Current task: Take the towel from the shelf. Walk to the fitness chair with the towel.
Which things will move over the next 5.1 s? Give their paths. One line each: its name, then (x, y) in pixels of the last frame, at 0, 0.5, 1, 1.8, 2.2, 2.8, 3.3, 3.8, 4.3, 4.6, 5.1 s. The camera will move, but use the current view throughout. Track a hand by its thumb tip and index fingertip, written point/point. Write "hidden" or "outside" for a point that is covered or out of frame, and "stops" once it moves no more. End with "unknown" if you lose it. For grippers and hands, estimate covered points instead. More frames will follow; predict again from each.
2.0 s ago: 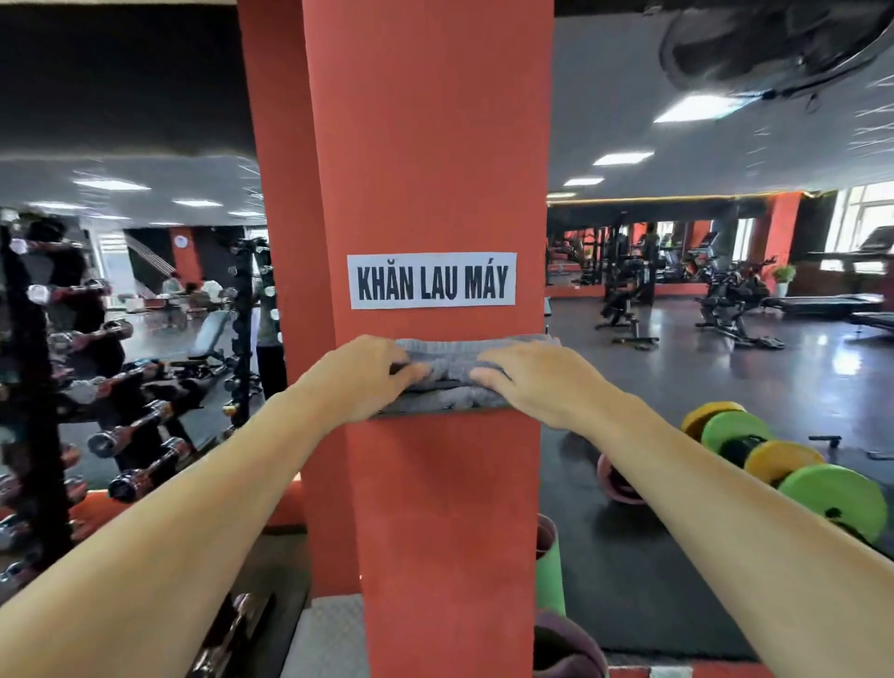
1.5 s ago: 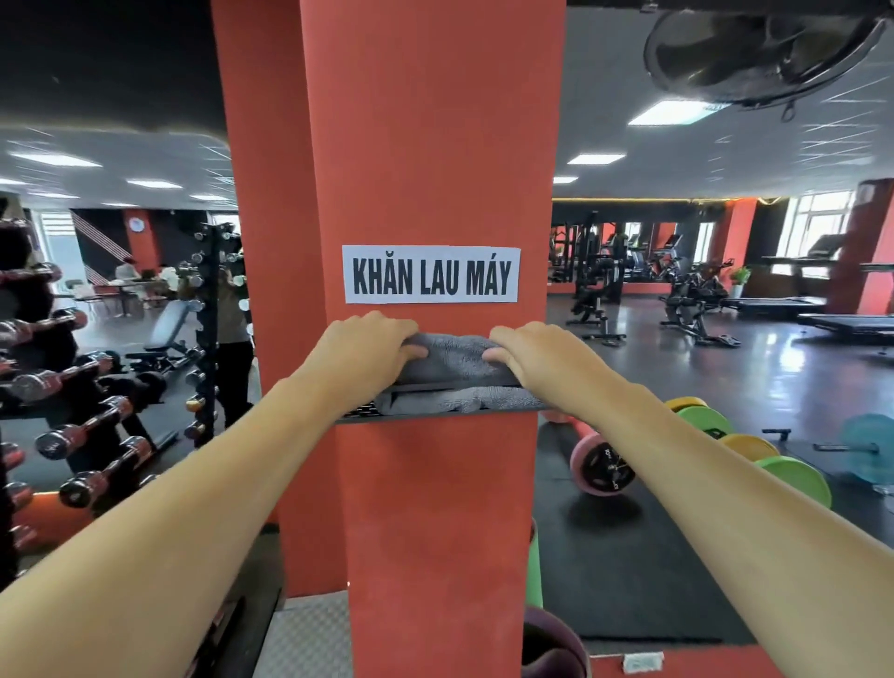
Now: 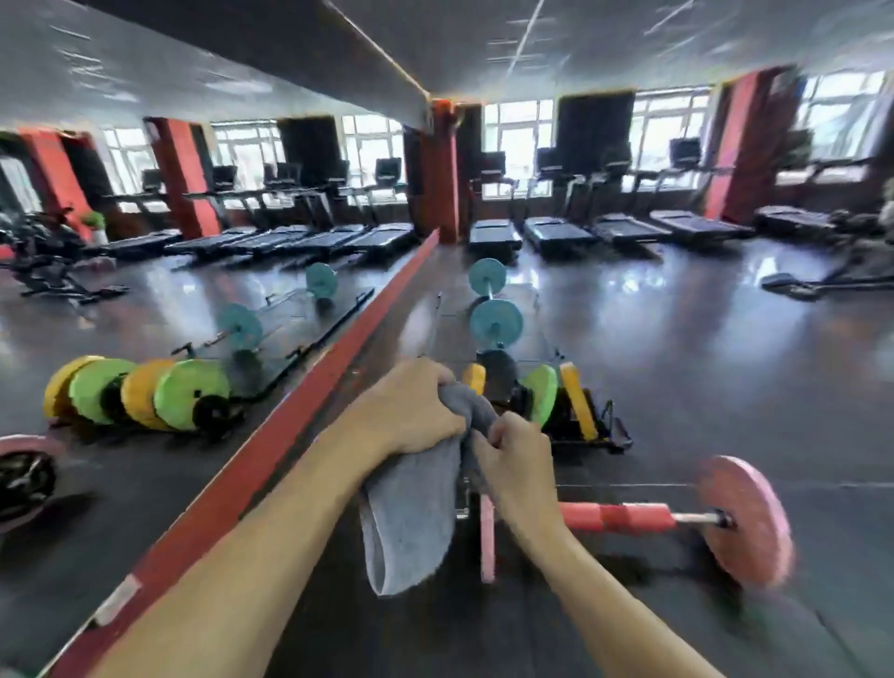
gray towel: (416, 489) outside hidden hidden hidden hidden hidden hidden hidden hidden hidden
left hand: (459, 417)/(453, 420) outside unknown
right hand: (469, 435)/(483, 449) outside unknown

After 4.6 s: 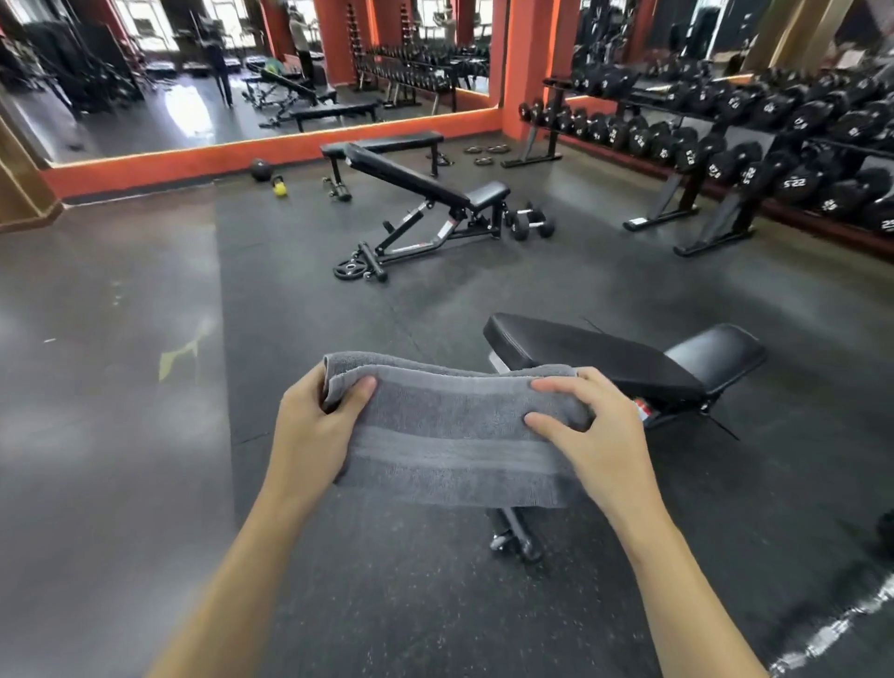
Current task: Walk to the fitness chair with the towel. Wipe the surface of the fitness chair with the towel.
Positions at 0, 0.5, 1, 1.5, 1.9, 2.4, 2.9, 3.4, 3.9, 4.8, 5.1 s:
gray towel: (458, 433) (405, 273) (485, 236) (545, 246) (548, 270) (533, 343) (545, 344) (549, 341) (551, 342) (565, 342) (517, 329)
left hand: (370, 379)/(375, 381) (372, 233)/(362, 244) (477, 205)/(470, 209) (564, 226)/(555, 228) (587, 269)/(588, 270) (590, 354)/(589, 364) (613, 352)/(622, 362) (610, 350)/(623, 362) (612, 353)/(627, 363) stops
right hand: (526, 419)/(528, 391) (446, 275)/(446, 262) (522, 247)/(516, 238) (560, 259)/(561, 252) (524, 270)/(530, 269) (546, 329)/(562, 341) (569, 342)/(582, 357) (570, 343)/(580, 359) (564, 342)/(581, 358) (578, 336)/(590, 355) (528, 330)/(533, 343)

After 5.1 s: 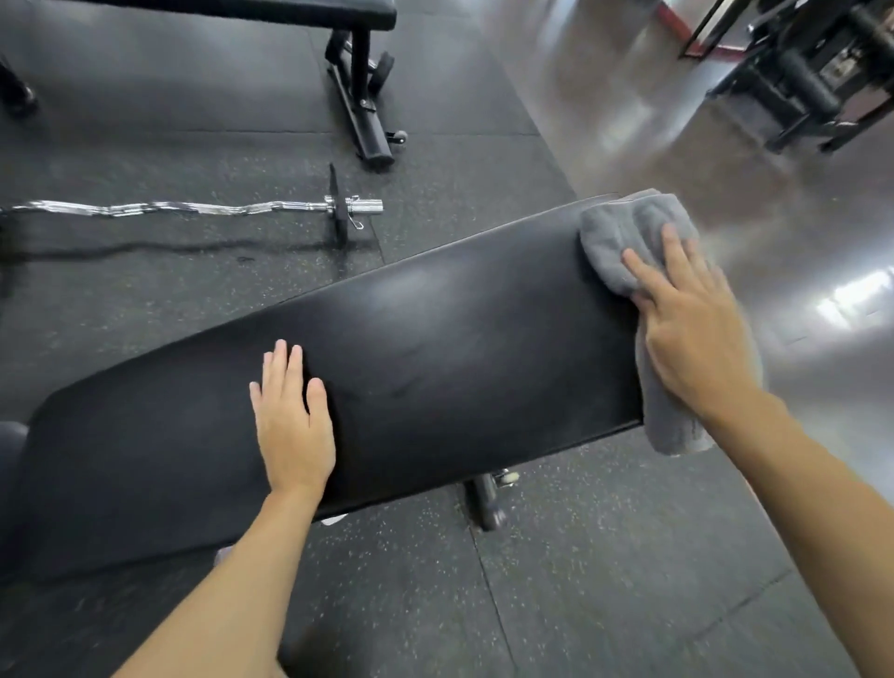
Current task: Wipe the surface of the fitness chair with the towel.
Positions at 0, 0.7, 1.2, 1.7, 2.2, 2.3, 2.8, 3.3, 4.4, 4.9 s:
gray towel: (668, 308) (285, 433) (516, 307) (358, 420) (643, 285) (654, 297) (549, 367) (326, 442) (121, 410) (202, 393)
left hand: (306, 383)/(293, 351) (165, 400)/(163, 372) (213, 390)/(204, 359) (232, 366)/(238, 341) (407, 323)/(402, 285) (426, 318)/(416, 279) (413, 326)/(408, 289) (205, 411)/(210, 377) outside outside
right hand: (643, 294)/(632, 257) (229, 448)/(221, 412) (466, 278)/(472, 243) (309, 438)/(298, 399) (627, 258)/(616, 226) (645, 274)/(631, 242) (523, 410)/(510, 361) (299, 477)/(276, 428) (53, 406)/(65, 389) (153, 381)/(158, 352)

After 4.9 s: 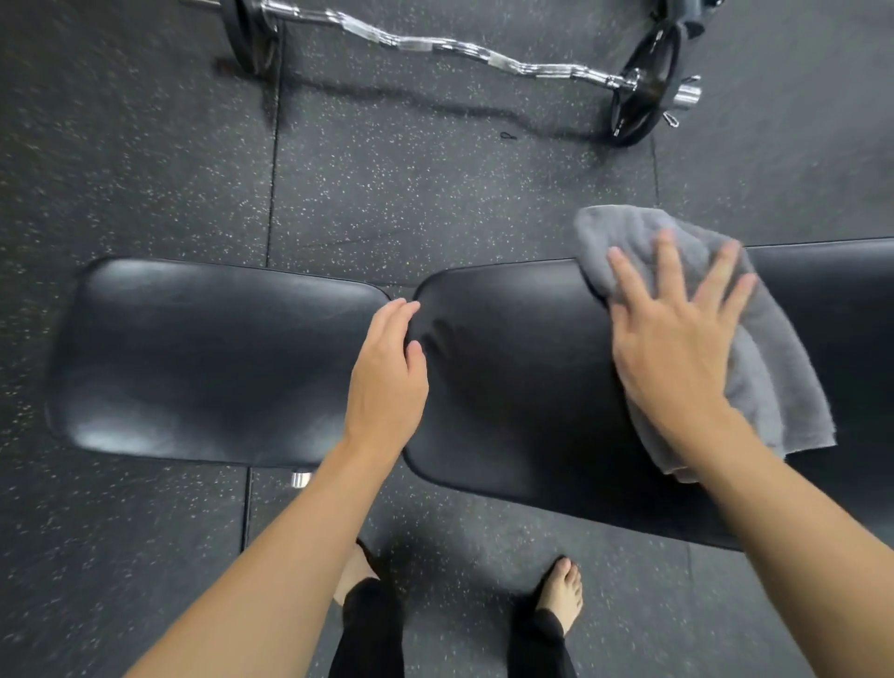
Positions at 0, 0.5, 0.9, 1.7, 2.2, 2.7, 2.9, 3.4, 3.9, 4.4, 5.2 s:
gray towel: (705, 340) (470, 421) (242, 384) (337, 340) (158, 442) (124, 356) (152, 401) (417, 364) (474, 300) (684, 293) outside
left hand: (405, 344)/(414, 304) (300, 357)/(310, 319) (94, 359)/(101, 322) (62, 330)/(62, 295) outside outside outside/(1, 336) (198, 323)/(208, 293) (308, 315)/(316, 287) (595, 287)/(590, 253) outside
right hand: (625, 301)/(623, 261) (421, 432)/(405, 388) (196, 408)/(180, 365) (316, 331)/(323, 294) (140, 477)/(100, 465) (32, 336)/(60, 326) (131, 459)/(82, 436) (450, 374)/(425, 303) (429, 302)/(438, 292) (633, 251)/(649, 260) outside

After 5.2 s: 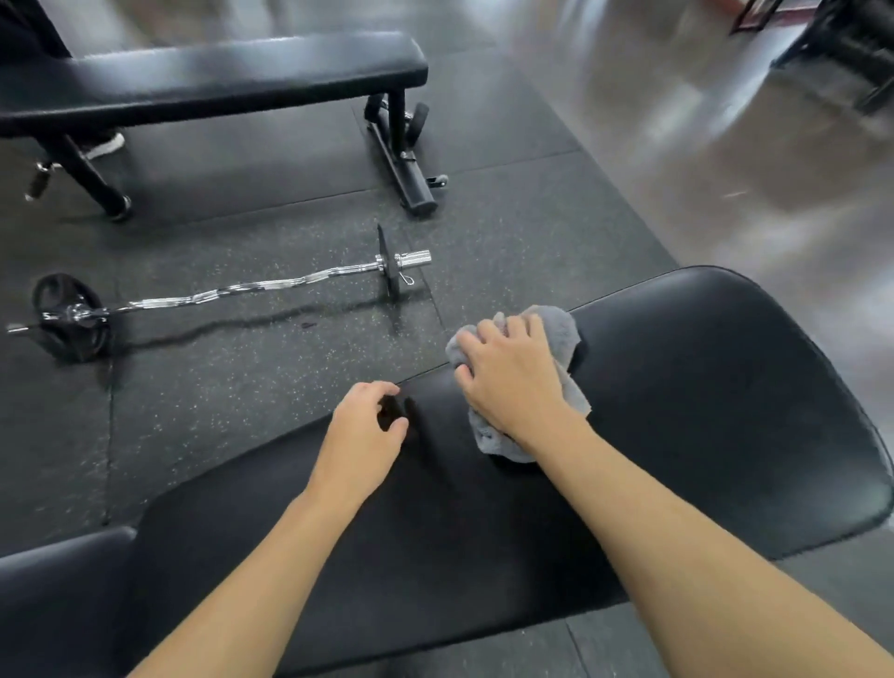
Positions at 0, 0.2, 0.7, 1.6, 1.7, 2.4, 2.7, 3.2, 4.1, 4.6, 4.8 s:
gray towel: (520, 377) (461, 405) (582, 351) (851, 418) (848, 436) (587, 545) (425, 611) (288, 641) (380, 615) (654, 437) (599, 433)
left hand: (402, 418)/(400, 389) (397, 398)/(407, 373) (506, 347)/(510, 310) (676, 393)/(649, 332) (673, 395)/(648, 337) (437, 559)/(417, 489) (332, 592)/(307, 528) (207, 626)/(182, 580) (229, 593)/(198, 576) (391, 512)/(357, 462) (411, 478)/(387, 433)
right hand: (471, 362)/(485, 357) (414, 414)/(420, 388) (527, 313)/(540, 309) (837, 416)/(839, 357) (841, 437)/(851, 383) (597, 598)/(536, 586) (429, 667)/(406, 660) outside (379, 677)/outside (608, 436)/(593, 381) (529, 427)/(525, 370)

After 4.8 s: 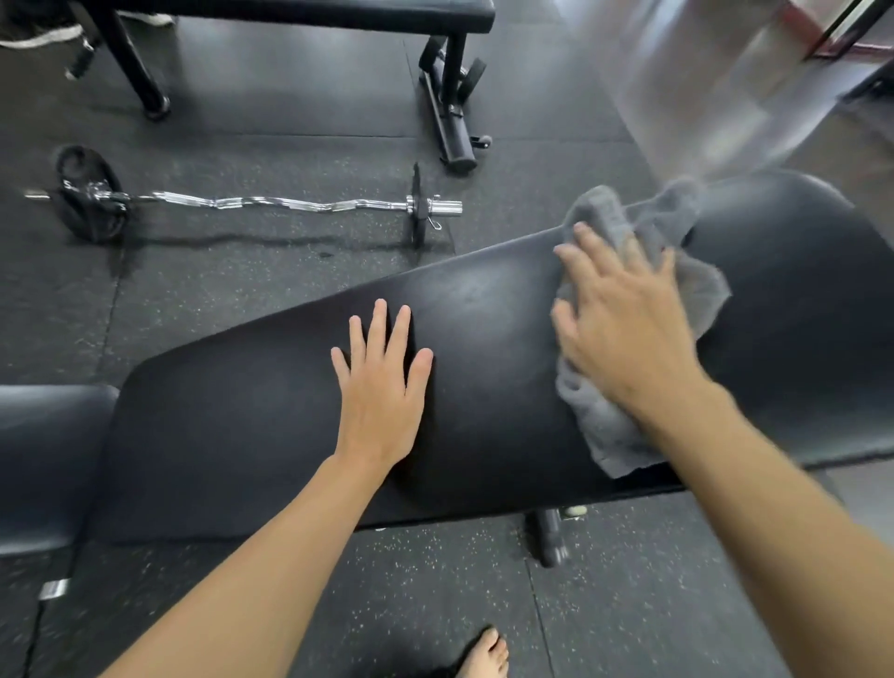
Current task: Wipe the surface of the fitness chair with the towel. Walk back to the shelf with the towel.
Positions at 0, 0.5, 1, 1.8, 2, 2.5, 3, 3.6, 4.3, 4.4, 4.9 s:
gray towel: (636, 322) (467, 361) (665, 257) (556, 380) (559, 405) (659, 168) hidden hidden hidden hidden hidden
left hand: (420, 348)/(401, 306) (380, 340)/(362, 313) (510, 316)/(482, 265) (486, 277)/(485, 281) (499, 292)/(511, 300) outside unknown
right hand: (561, 302)/(565, 253) (428, 355)/(423, 338) (604, 223)/(611, 221) (508, 377)/(480, 324) (509, 389)/(542, 300) (754, 153)/(730, 100) unknown

